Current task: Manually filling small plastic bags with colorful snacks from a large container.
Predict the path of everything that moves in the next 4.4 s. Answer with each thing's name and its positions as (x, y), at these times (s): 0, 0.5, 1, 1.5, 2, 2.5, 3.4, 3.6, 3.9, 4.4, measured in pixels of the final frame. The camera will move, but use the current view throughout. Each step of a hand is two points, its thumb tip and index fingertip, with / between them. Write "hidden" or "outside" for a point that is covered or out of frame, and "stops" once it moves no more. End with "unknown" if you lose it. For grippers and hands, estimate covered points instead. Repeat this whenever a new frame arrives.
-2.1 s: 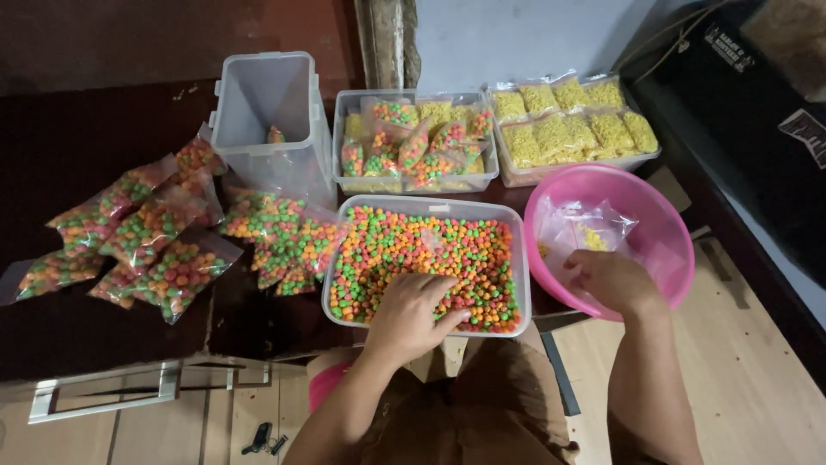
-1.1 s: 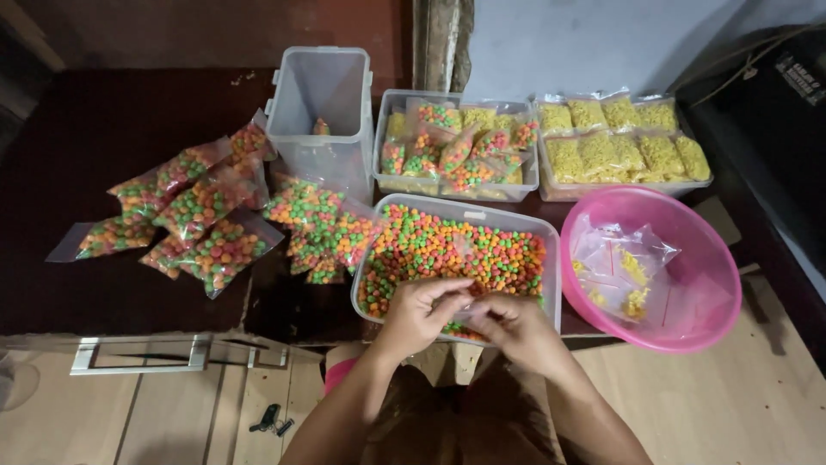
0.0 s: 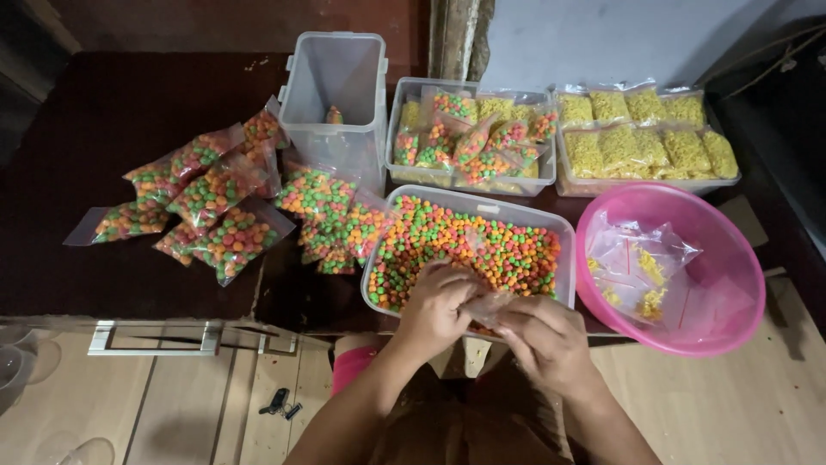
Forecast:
small clear zip bag: (485, 307) (474, 305) (426, 240) (431, 246) stops
small clear plastic scoop: (475, 238) (475, 238) (478, 247) (464, 238) (481, 277) (481, 255) (469, 242) (463, 277) (481, 258) hidden
left hand: (484, 294)/(487, 291) (494, 341)/(498, 272) (446, 254)/(437, 223) (444, 260)/(441, 226) (452, 267)/(447, 232) (451, 271)/(446, 238) (445, 262)/(439, 225) (445, 262)/(439, 220) (442, 263)/(442, 225) (450, 272)/(441, 233)
right hand: (497, 328)/(499, 319) (484, 326)/(502, 328) (488, 258)/(493, 262) (490, 253)/(485, 235) (487, 288)/(480, 287) (496, 257)/(476, 253) (478, 242)/(477, 243) (477, 282)/(455, 282) (482, 268)/(469, 262) (440, 262)/(434, 245)

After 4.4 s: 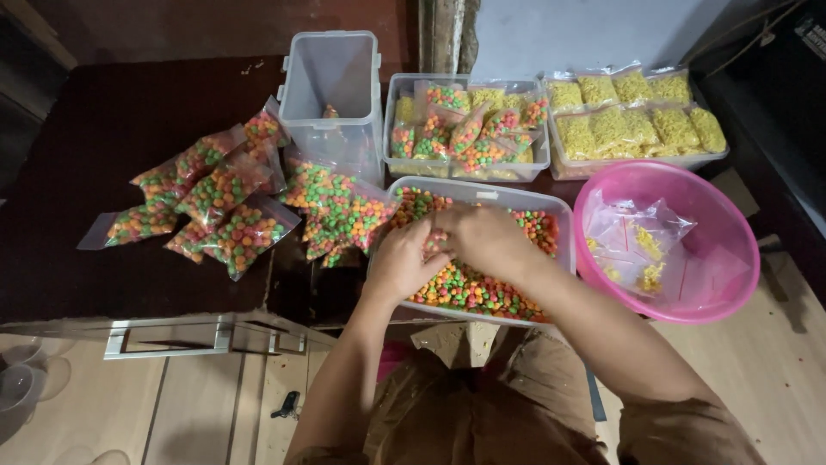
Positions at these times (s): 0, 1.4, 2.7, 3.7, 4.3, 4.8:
small clear zip bag: (434, 242) (437, 242) (438, 240) (471, 259) (476, 277) (469, 249)
left hand: (452, 260)/(441, 222) (457, 259)/(446, 215) (459, 254)/(447, 202) (462, 255)/(465, 246) (465, 264)/(464, 276) (461, 246)/(465, 241)
right hand: (441, 250)/(435, 235) (462, 233)/(458, 232) (475, 230)/(466, 226) (490, 244)/(493, 211) (487, 251)/(488, 238) (478, 238)/(471, 241)

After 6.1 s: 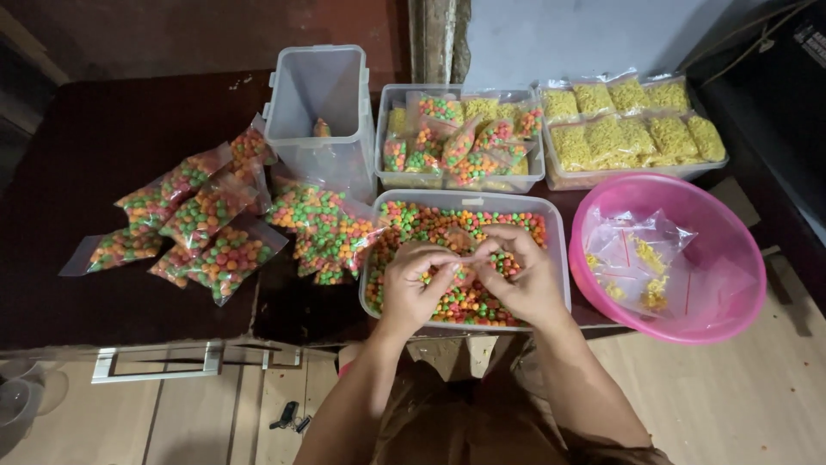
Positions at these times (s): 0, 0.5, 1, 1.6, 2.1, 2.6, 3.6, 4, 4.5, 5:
small clear zip bag: (461, 271) (461, 273) (463, 270) (462, 267) (465, 273) (670, 232) (491, 144) stops
small clear zip bag: hidden hidden hidden hidden hidden hidden hidden (638, 264) (644, 242) (480, 283)
left hand: (456, 262)/(461, 260) (456, 267)/(461, 267) (465, 270)/(466, 272) (450, 259)/(457, 261) (480, 294)/(474, 274) (471, 274)/(449, 227) (478, 278)/(476, 258) (476, 282)/(476, 261) (480, 286)/(477, 262) (484, 287)/(474, 291)
right hand: (478, 265)/(483, 226) (472, 269)/(478, 228) (472, 263)/(471, 253) (476, 259)/(478, 248) (486, 257)/(483, 256) (692, 262)/(706, 286) (633, 289)/(615, 273) (663, 257)/(657, 254) (669, 242)/(676, 250) (491, 286)/(489, 260)

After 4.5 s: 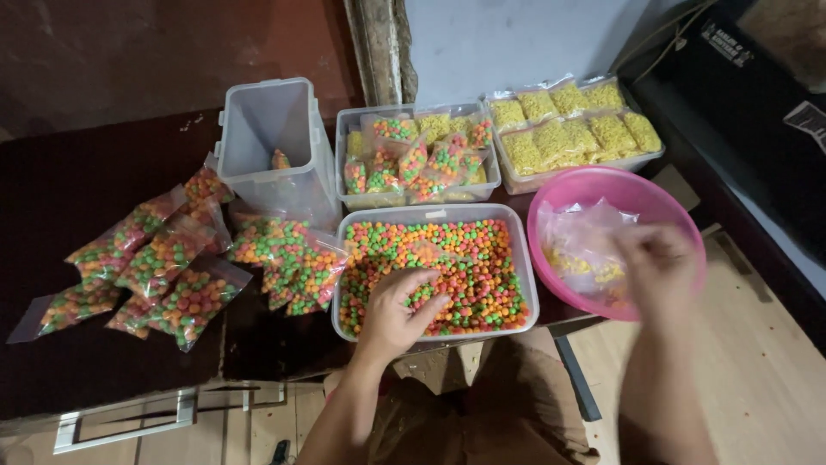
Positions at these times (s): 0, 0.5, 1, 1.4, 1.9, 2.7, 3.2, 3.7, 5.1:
small clear zip bag: (594, 235) (446, 294) (446, 290) (439, 296) (400, 265) (393, 227) (397, 230) (414, 237) (395, 236)
small clear plastic scoop: (425, 252) (425, 252) (425, 252) (425, 252) (423, 253) (421, 255) (448, 242) (429, 232) (430, 262)
left hand: (445, 297)/(440, 273) (450, 297)/(441, 302) (441, 291)/(447, 287) (442, 297)/(431, 295) (429, 270)/(409, 245) (403, 237)/(395, 209) (404, 246)/(398, 213) (417, 247)/(412, 220) (416, 241)/(399, 221)
right hand: (616, 232)/(623, 239) (457, 295)/(451, 270) (458, 287)/(457, 288) (443, 309)/(444, 307) (452, 257)/(447, 243) (433, 272)/(445, 272) (461, 236)/(456, 243) (433, 233)/(437, 234) (439, 270)/(423, 261)

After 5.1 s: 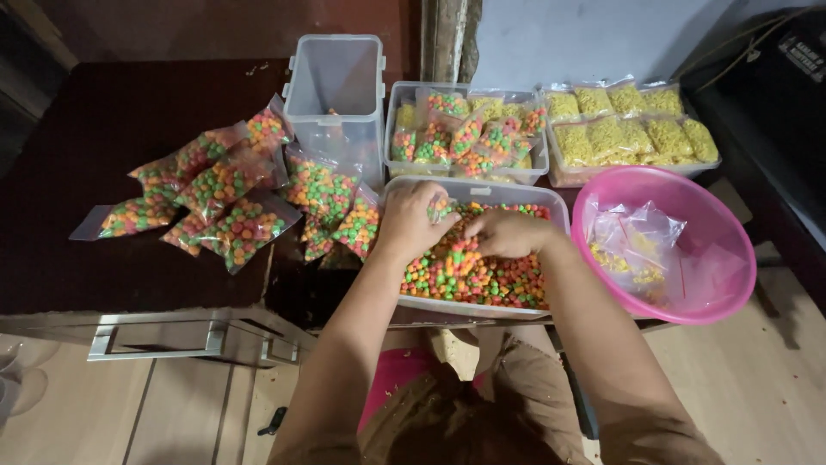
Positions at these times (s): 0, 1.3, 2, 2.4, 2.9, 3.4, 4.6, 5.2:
small clear zip bag: (440, 209) (436, 182) (437, 196) (442, 204) (445, 196) (428, 182) (443, 193) (429, 184)
small clear plastic scoop: (470, 242) (471, 174) (457, 236) (470, 203) (457, 192) (455, 232) (457, 187) (450, 240)
left hand: (460, 218)/(447, 195) (460, 198)/(449, 168) (450, 209)/(449, 189) (449, 220)/(450, 199) (458, 214)/(444, 195) (440, 189)/(424, 174) (464, 219)/(450, 191) (448, 190)/(431, 171)
right hand: (476, 252)/(460, 241) (490, 166)/(492, 163) (469, 247)/(457, 241) (487, 203)/(481, 199) (452, 192)/(447, 188) (469, 251)/(474, 246) (460, 189)/(449, 185) (456, 259)/(448, 253)

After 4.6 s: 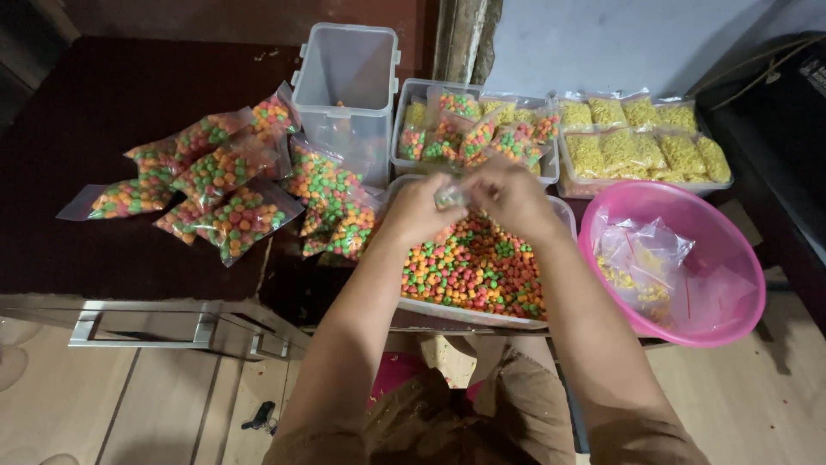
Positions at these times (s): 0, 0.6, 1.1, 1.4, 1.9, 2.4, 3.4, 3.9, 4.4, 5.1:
small clear zip bag: (449, 196) (435, 186) (445, 203) (448, 202) (445, 184) (461, 210) (460, 215) (459, 220) (464, 215) (520, 141)
small clear plastic scoop: (466, 191) (455, 245) (474, 199) (465, 197) (468, 254) stops
left hand: (470, 225)/(457, 194) (455, 193)/(438, 172) (452, 225)/(446, 197) (462, 223)/(450, 189) (469, 208)/(448, 160) (459, 192)/(465, 190) (456, 192)/(459, 187) (459, 202)/(459, 199) (459, 200)/(460, 199) (455, 188)/(448, 174)
right hand: (468, 193)/(457, 188) (458, 265)/(450, 258) (483, 192)/(475, 190) (462, 197)/(457, 190) (459, 205)/(461, 198) (471, 194)/(469, 189) (472, 192)/(470, 190) (466, 208)/(465, 202) (473, 189)/(471, 194) (502, 192)/(508, 171)

